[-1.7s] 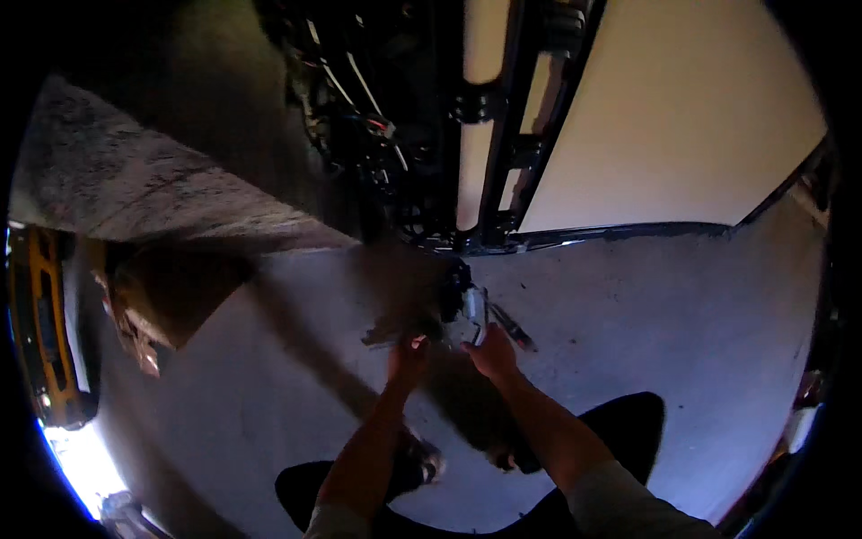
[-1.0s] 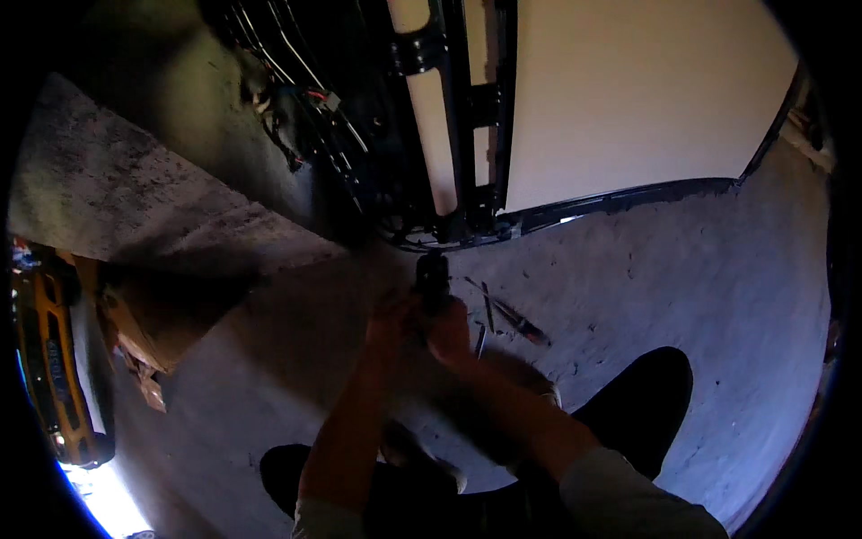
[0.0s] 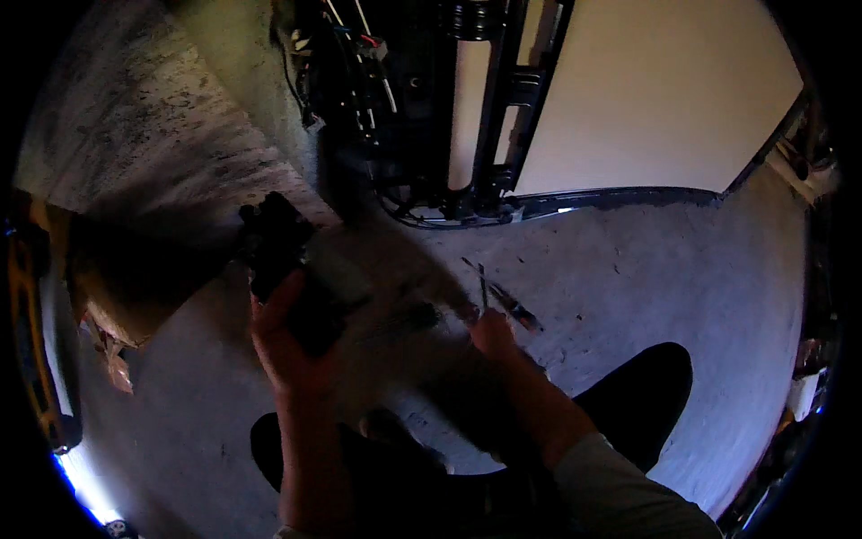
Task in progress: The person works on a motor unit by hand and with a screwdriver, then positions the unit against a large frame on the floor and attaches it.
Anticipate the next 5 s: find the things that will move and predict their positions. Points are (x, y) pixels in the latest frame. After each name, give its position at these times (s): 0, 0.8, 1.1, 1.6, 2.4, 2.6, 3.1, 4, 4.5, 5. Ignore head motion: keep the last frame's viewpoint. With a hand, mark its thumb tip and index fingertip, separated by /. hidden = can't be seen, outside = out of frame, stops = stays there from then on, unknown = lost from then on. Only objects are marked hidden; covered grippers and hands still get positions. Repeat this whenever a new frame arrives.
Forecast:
black motor unit with silver cylinder: (296, 269) (365, 278) (355, 279) (403, 291) (434, 315) (432, 314) (446, 308) (326, 268) (328, 267) (367, 280)
thin metal hex key: hidden hidden hidden (538, 297) (575, 284) (564, 297) (516, 298) hidden hidden (421, 355)
long metal hex key: (483, 287) (483, 287) (483, 287) (483, 287) (483, 287) (483, 287) (483, 287) (483, 287) (499, 301) (525, 324)
left hand: (295, 285)/(289, 257) (394, 315)/(343, 242) (381, 324)/(335, 235) (428, 350)/(388, 235) (471, 378)/(436, 309) (465, 372)/(432, 309) (471, 366)/(446, 296) (314, 305)/(330, 226) (316, 302)/(327, 229) (349, 313)/(357, 246)
right hand: (471, 326)/(484, 322) (474, 321)/(480, 321) (472, 323)/(479, 314) (578, 255)/(571, 229) (619, 301)/(622, 275) (588, 321)/(594, 298) (529, 312)/(532, 283) (490, 304)/(498, 299) (480, 319)/(486, 312) (507, 304)/(501, 289)

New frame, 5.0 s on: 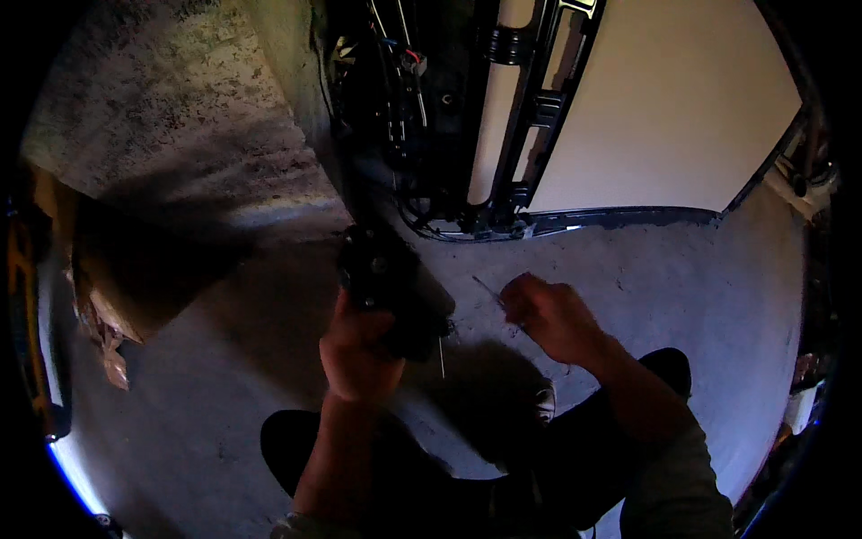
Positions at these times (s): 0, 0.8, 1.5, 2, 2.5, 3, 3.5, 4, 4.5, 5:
black motor unit with silver cylinder: (391, 286) (420, 299) (387, 293) (387, 291) (395, 296) (412, 303) (420, 305) (411, 298) (414, 298) (418, 305)
long metal hex key: (532, 330) (529, 280) (494, 278) (492, 282) (485, 303) (489, 301) (488, 310) (485, 298) (487, 295) (478, 306)
left hand: (374, 317)/(380, 254) (421, 363)/(438, 272) (410, 357)/(375, 260) (407, 352)/(378, 248) (413, 361)/(392, 256) (417, 363)/(407, 265) (426, 360)/(415, 262) (417, 358)/(406, 266) (423, 362)/(412, 272) (423, 364)/(413, 263)
right hand: (515, 311)/(509, 298) (609, 302)/(594, 281) (547, 292)/(535, 278) (522, 296)/(518, 294) (512, 321)/(509, 323) (507, 318)/(502, 313) (498, 321)/(495, 319) (500, 311)/(503, 303) (507, 304)/(507, 296) (500, 309)/(494, 323)

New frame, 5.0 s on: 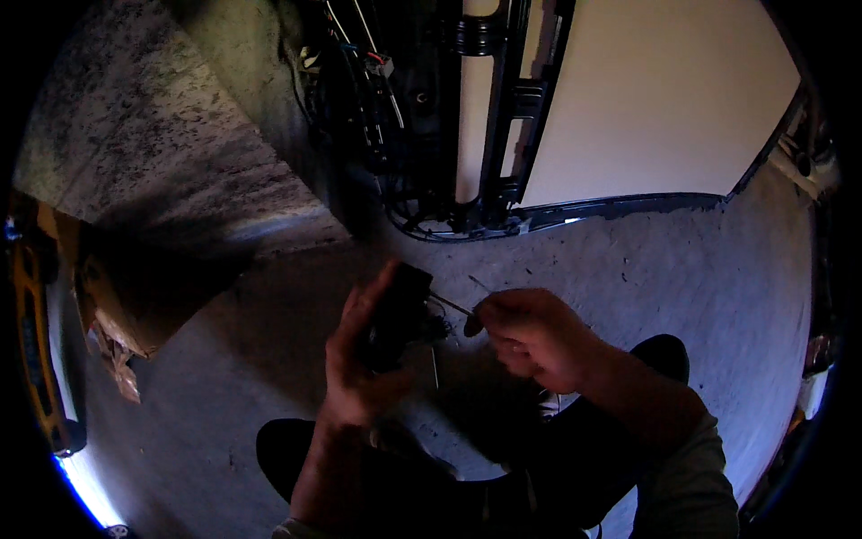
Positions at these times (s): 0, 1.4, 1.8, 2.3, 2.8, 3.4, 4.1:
black motor unit with silver cylinder: (397, 314) (407, 314) (407, 316) (415, 323) (409, 320) (411, 312) (405, 313)
long metal hex key: (466, 311) (461, 299) (461, 308) (462, 319) (459, 315) (459, 306) (448, 305)
left hand: (407, 373)/(389, 273) (414, 368)/(400, 271) (410, 368)/(400, 277) (419, 373)/(413, 282) (419, 375)/(409, 283) (418, 361)/(409, 272) (412, 360)/(402, 273)
right hand: (486, 314)/(481, 330) (481, 323)/(472, 297) (476, 322)/(467, 313) (483, 343)/(475, 334) (478, 334)/(476, 332) (480, 339)/(464, 300) (468, 317)/(453, 310)

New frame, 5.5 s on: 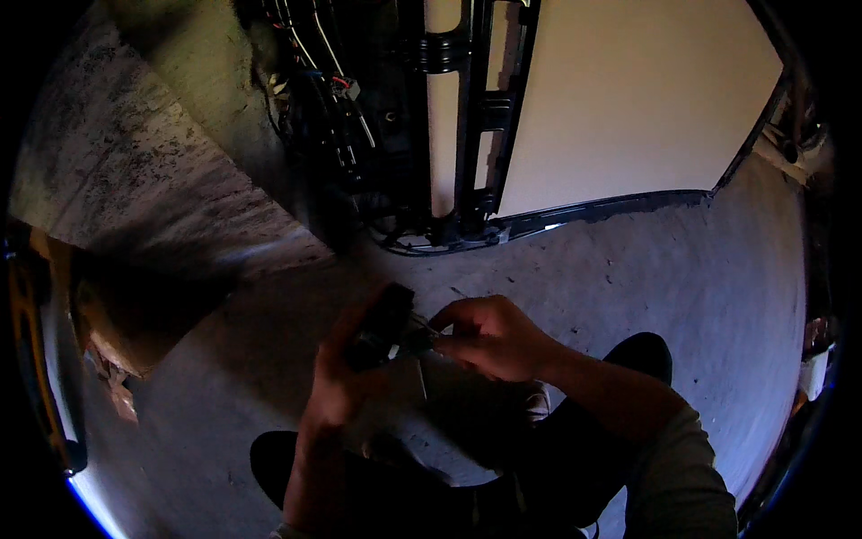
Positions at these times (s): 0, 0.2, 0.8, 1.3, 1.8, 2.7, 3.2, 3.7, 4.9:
black motor unit with silver cylinder: (381, 327) (383, 328) (375, 327) (366, 312) (381, 315) (389, 310) (398, 306) (409, 317) (380, 308)
long metal hex key: (431, 327) (426, 325) (430, 321) (424, 344) (413, 352) (410, 340) (429, 346) (429, 355) (419, 340)
left hand: (387, 377)/(382, 294) (386, 378)/(381, 298) (372, 372)/(372, 310) (396, 353)/(358, 290) (404, 345)/(364, 280) (395, 340)/(371, 273) (401, 338)/(382, 274) (409, 350)/(396, 283) (407, 341)/(389, 299)
right hand: (442, 343)/(434, 334) (449, 346)/(441, 330) (448, 332)/(434, 319) (448, 361)/(433, 329) (449, 378)/(424, 349) (437, 367)/(420, 342) (441, 358)/(435, 352) (446, 368)/(438, 357) (459, 337)/(439, 327)

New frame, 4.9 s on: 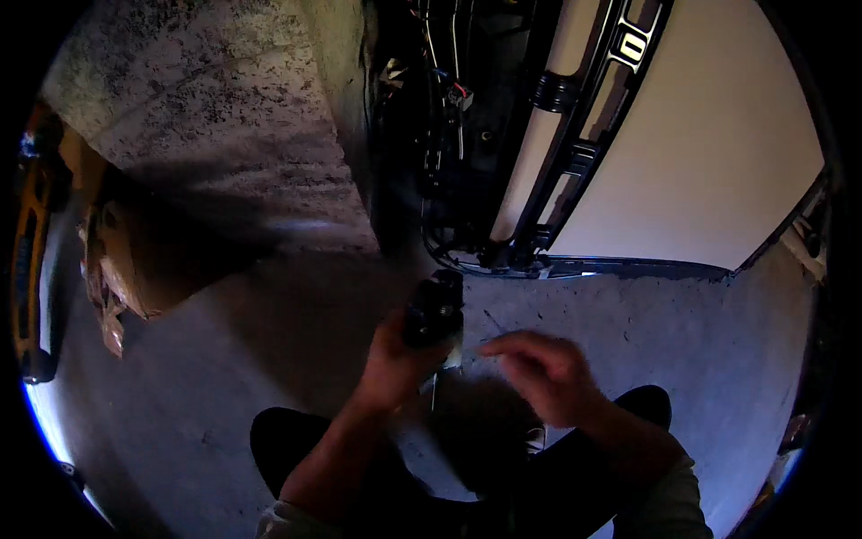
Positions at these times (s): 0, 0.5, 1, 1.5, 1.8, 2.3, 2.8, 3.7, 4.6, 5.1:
black motor unit with silver cylinder: (435, 314) (441, 323) (447, 332) (466, 344) (467, 345) (459, 339) (459, 343) (457, 371) (458, 371) (446, 343)
long metal hex key: (474, 353) (554, 302) (528, 307) (505, 328) (505, 326) (500, 317) (498, 321) hidden hidden (493, 342)
left hand: (454, 352)/(444, 307) (460, 365)/(443, 294) (455, 360)/(453, 298) (477, 378)/(468, 318) (478, 378)/(469, 313) (465, 375)/(459, 305) (466, 378)/(462, 314) (459, 400)/(462, 374) (466, 399)/(467, 369) (453, 373)/(447, 338)
right hand: (514, 358)/(495, 345) (532, 326)/(525, 324) (533, 330)/(530, 313) (520, 332)/(518, 323) (518, 329)/(516, 323) (511, 327)/(511, 319) (508, 332)/(507, 328) (498, 345)/(504, 341) (495, 344)/(501, 340) (505, 353)/(502, 340)

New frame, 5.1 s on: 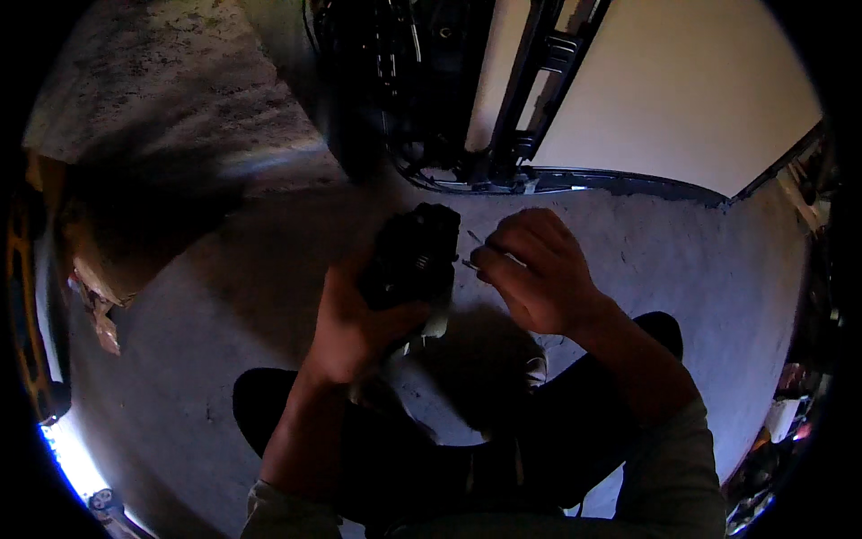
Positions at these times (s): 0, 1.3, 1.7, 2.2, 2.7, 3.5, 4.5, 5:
black motor unit with silver cylinder: (412, 269) (422, 276) (424, 273) (418, 259) (441, 267) (436, 274) (427, 269) (406, 259)
long metal hex key: (470, 264) (465, 253) (468, 251) (489, 226) (461, 288) (462, 291) (461, 286) (460, 283)
left hand: (424, 306)/(414, 264) (436, 306)/(424, 263) (438, 309)/(429, 261) (446, 297)/(416, 220) (467, 333)/(425, 209) (456, 292)/(399, 202) (501, 327)/(388, 198) (337, 219)/(393, 193)
right hand: (486, 277)/(480, 261) (482, 278)/(478, 256) (473, 278)/(475, 260) (489, 250)/(488, 235) (470, 296)/(466, 283) (465, 309)/(468, 292) (461, 296)/(470, 305) (434, 337)/(450, 259)

